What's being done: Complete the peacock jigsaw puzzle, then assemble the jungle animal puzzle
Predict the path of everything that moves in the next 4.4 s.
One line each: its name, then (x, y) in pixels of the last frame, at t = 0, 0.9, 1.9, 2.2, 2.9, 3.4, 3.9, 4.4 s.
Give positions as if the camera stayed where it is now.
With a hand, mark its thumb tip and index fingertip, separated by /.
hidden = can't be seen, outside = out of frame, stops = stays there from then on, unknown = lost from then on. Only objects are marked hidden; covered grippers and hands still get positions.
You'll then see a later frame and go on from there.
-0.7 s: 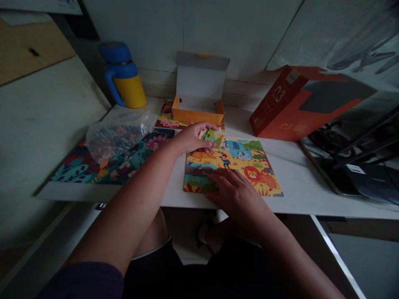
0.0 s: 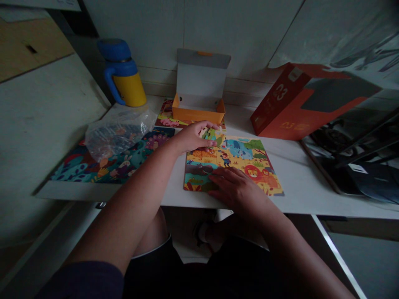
green and yellow jigsaw piece: (213, 135) (231, 155) (234, 184) (234, 184) (233, 183) (232, 184) hidden hidden
left hand: (216, 145)/(218, 131) (219, 154)/(225, 141) (217, 148)/(220, 137) stops
right hand: (212, 191)/(208, 180) (234, 158)/(236, 155) (230, 184)/(232, 185) (230, 185)/(231, 185) (229, 191)/(230, 173) (232, 191)/(229, 173) (227, 194)/(224, 176) (222, 191)/(220, 177)

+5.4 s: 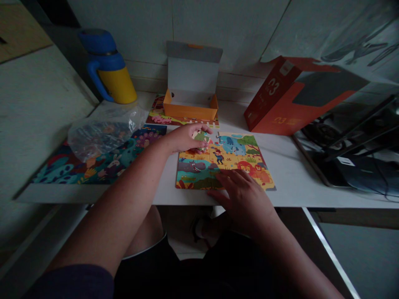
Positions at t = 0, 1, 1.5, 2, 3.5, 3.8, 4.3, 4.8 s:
green treetop corner jigsaw piece: (200, 136) (200, 136) (201, 136) (200, 134) (203, 140) (207, 135) (205, 130) (214, 129)
left hand: (209, 146)/(211, 135) (208, 146)/(211, 135) (208, 146)/(211, 135) (208, 145)/(212, 133) (211, 150)/(216, 137) (212, 149)/(214, 128) (201, 125)/(201, 118) (193, 124)/(194, 118)
right hand: (212, 190)/(214, 177) (215, 206)/(211, 189) (231, 197)/(227, 184) (232, 195)/(227, 185) (221, 185)/(216, 173) (216, 148)/(219, 140) (210, 127)/(214, 129) (215, 126)/(219, 126)

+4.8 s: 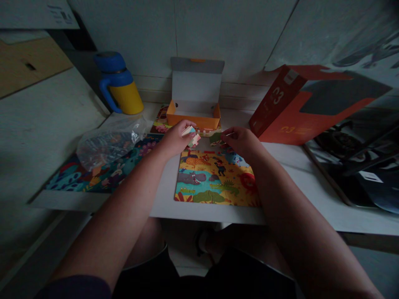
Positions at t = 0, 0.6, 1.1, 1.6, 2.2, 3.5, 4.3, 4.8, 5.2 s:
green treetop corner jigsaw piece: (216, 139) (207, 145) (203, 164) (202, 164) (202, 164) (193, 153) (189, 139) (191, 142) (191, 143)
green foliage jigsaw piece: hidden hidden hidden (203, 140) (208, 135) (211, 135) stops
cream jigsaw piece with blue cloud: (191, 132) (188, 129) (197, 136) (210, 133) (215, 128) stops
left hand: (195, 134)/(196, 128) (195, 134)/(192, 126) (204, 144)/(198, 135) (200, 134)/(202, 131) (201, 134)/(204, 130) (196, 163)/(194, 150) (188, 135)/(188, 134) (189, 136)/(194, 136) (191, 145)/(194, 138)
right hand: (217, 136)/(221, 136) (209, 145)/(215, 147) (204, 156)/(210, 158) (206, 141)/(214, 147) (212, 132)/(221, 134) stops

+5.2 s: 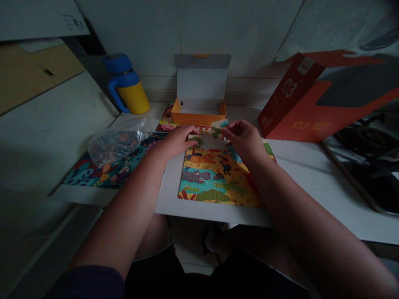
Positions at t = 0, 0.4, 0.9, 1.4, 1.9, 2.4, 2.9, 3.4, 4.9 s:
green foliage jigsaw piece: (217, 132) (213, 134) (213, 135) (220, 139) (217, 143) (219, 139) (208, 140) stops
cream jigsaw piece with blue cloud: (221, 125) (217, 126) (211, 124) (202, 123) (202, 123) (201, 122) (198, 120) (197, 118) (218, 142)
left hand: (195, 143)/(199, 136) (202, 141)/(201, 136) (203, 128)/(203, 133) (195, 123)/(196, 128) (195, 123)/(196, 127) (194, 123)/(195, 127) (192, 120)/(191, 125) (189, 120)/(190, 124) (201, 135)/(201, 138)
right hand: (220, 129)/(229, 129) (218, 130)/(226, 129) (216, 130)/(223, 128) (225, 138)/(223, 130) (226, 142)/(221, 136) (226, 135)/(223, 131) (214, 139)/(212, 134) (208, 146)/(208, 140) (224, 144)/(224, 138)

